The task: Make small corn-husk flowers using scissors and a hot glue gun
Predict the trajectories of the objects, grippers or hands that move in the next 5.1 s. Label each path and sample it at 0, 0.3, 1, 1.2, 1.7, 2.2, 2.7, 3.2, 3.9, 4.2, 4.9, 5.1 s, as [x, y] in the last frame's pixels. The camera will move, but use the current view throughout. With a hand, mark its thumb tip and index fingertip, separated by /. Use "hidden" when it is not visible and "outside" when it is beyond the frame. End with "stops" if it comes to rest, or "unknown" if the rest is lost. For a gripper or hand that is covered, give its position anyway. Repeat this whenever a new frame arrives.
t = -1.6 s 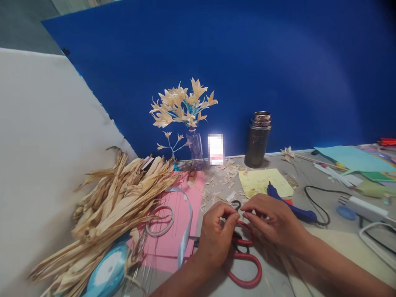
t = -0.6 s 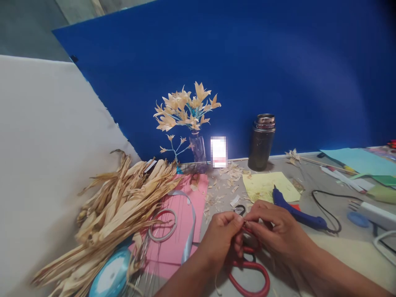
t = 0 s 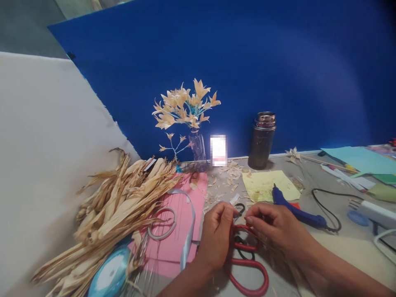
long narrow corn-husk strip: [236, 216] [243, 216] [242, 220] [243, 223] [241, 229] [241, 225] [243, 222] [242, 229] [241, 226] [241, 223] [241, 220] [240, 223]
left hand: [234, 207]/[238, 218] [244, 216]/[241, 219] [246, 214]/[249, 215] [246, 216]/[249, 218] [246, 215]/[246, 224] [241, 213]/[237, 223] [245, 217]/[251, 211] [246, 217]/[246, 221] [244, 218]/[237, 226] [244, 214]/[240, 224] [243, 214]/[245, 212] [243, 216]/[242, 218]
right hand: [244, 217]/[248, 227] [246, 209]/[251, 220] [240, 220]/[249, 232] [240, 222]/[245, 233] [241, 227]/[243, 232] [239, 224]/[247, 232] [242, 222]/[244, 230] [237, 227]/[245, 233] [238, 229]/[244, 232] [240, 223]/[243, 235] [238, 219]/[243, 228] [238, 223]/[243, 232]

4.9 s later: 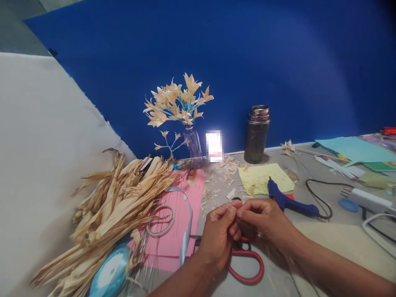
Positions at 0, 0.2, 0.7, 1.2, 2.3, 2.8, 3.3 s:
long narrow corn-husk strip: [236, 214] [236, 217] [238, 219] [238, 212] [246, 218] [213, 249] [196, 182]
left hand: [238, 208]/[241, 206] [239, 210]/[238, 212] [240, 210]/[234, 217] [238, 207]/[236, 216] [242, 210]/[240, 221] [219, 223]/[209, 229] [193, 202]/[198, 192]
right hand: [234, 213]/[239, 221] [234, 217]/[239, 225] [236, 217]/[241, 223] [240, 212]/[238, 206] [244, 205]/[253, 215] [250, 191]/[257, 199] [248, 194]/[254, 201]

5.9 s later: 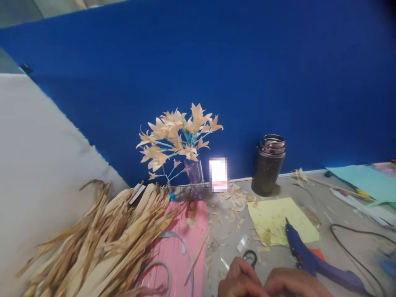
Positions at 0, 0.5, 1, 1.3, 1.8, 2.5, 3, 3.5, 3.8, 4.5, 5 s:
thin corn-husk sliver: hidden hidden hidden outside [261, 287] outside [254, 286] [247, 281] [238, 262] [238, 262] hidden

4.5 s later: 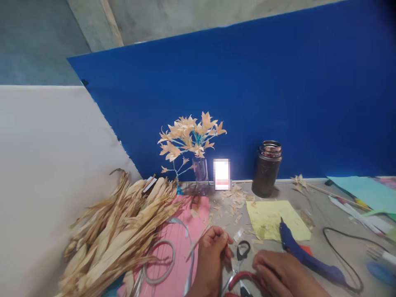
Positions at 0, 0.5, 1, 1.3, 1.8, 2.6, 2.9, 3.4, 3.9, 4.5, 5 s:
thin corn-husk sliver: [230, 243] hidden hidden hidden hidden hidden [227, 238] [233, 240] [234, 242] [244, 247] [249, 261]
small corn-husk petal: hidden hidden hidden hidden hidden [229, 189] [236, 209] [242, 247] [246, 240] [256, 255] [256, 264]
left hand: [228, 230]/[229, 241] [225, 228]/[225, 239] [224, 228]/[223, 238] [224, 227]/[225, 239] [225, 228]/[225, 239] [225, 228]/[226, 238] [224, 228]/[224, 236] [233, 236]/[230, 241] [234, 237]/[229, 239] [252, 256]/[241, 239] [252, 257]/[245, 255]
right hand: [254, 262]/[262, 283] [233, 194]/[232, 191] [234, 192]/[232, 195] [227, 198]/[228, 193] [228, 198]/[228, 192] [226, 193]/[228, 194] [236, 211]/[240, 219] [245, 252]/[251, 260] [246, 240]/[250, 249] [257, 259]/[264, 268] [257, 263]/[260, 272]

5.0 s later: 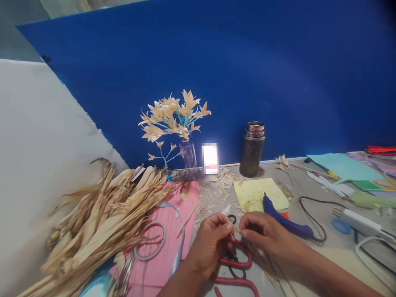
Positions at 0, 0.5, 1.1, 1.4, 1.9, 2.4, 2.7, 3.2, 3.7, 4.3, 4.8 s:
blue hot glue gun: [282, 220] [282, 219] [295, 213] [319, 193] [287, 204] [283, 206] [284, 205] [284, 206] [281, 207] [279, 221] [279, 221]
thin corn-husk sliver: [232, 229] [226, 204] [233, 199] [236, 197] [241, 193] [242, 192] [242, 191] [242, 191] [242, 191] [260, 196] [261, 197]
small corn-husk petal: [238, 232] hidden hidden hidden hidden hidden hidden hidden hidden [270, 200] [262, 198]
left hand: [234, 225]/[229, 226] [227, 203]/[222, 205] [242, 186]/[237, 187] [241, 183]/[235, 184] [241, 189]/[238, 190] [243, 189]/[237, 190] [242, 190]/[237, 191] [242, 190]/[237, 190] [241, 190]/[237, 190] [262, 194]/[255, 195] [265, 201]/[259, 197]
right hand: [238, 230]/[242, 238] [289, 226]/[286, 220] [298, 222]/[289, 214] [303, 196]/[291, 202] [283, 213]/[278, 221] [279, 215]/[279, 224] [280, 215]/[282, 224] [280, 216]/[280, 224] [277, 214]/[277, 221] [274, 202]/[271, 208] [264, 199]/[268, 204]

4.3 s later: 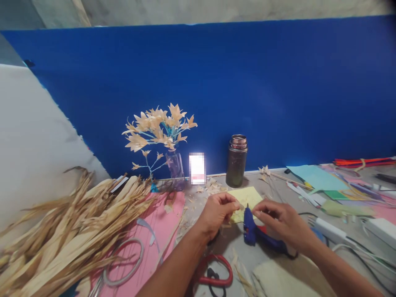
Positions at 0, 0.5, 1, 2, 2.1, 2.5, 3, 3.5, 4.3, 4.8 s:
thin corn-husk sliver: [241, 207] [242, 208] [244, 206] [244, 207] [245, 208] [242, 206] [243, 206] [241, 206] [242, 204] [255, 195]
small corn-husk petal: [251, 211] [244, 209] [246, 204] [246, 204] [246, 204] [245, 204] [245, 204] [243, 205] [245, 201] [253, 194]
left hand: [242, 205]/[237, 206] [246, 212]/[241, 208] [246, 210]/[238, 201] [244, 208]/[243, 210] [245, 210]/[243, 209] [244, 209]/[242, 205] [243, 209]/[242, 213] [244, 208]/[239, 210] [246, 210]/[238, 203] [229, 197]/[225, 204]
right hand: [255, 213]/[252, 219] [245, 209]/[249, 215] [251, 198]/[253, 203] [247, 202]/[252, 209] [247, 202]/[252, 209] [246, 202]/[251, 208] [246, 202]/[251, 211] [245, 204]/[245, 209] [249, 202]/[248, 209] [257, 196]/[255, 201]

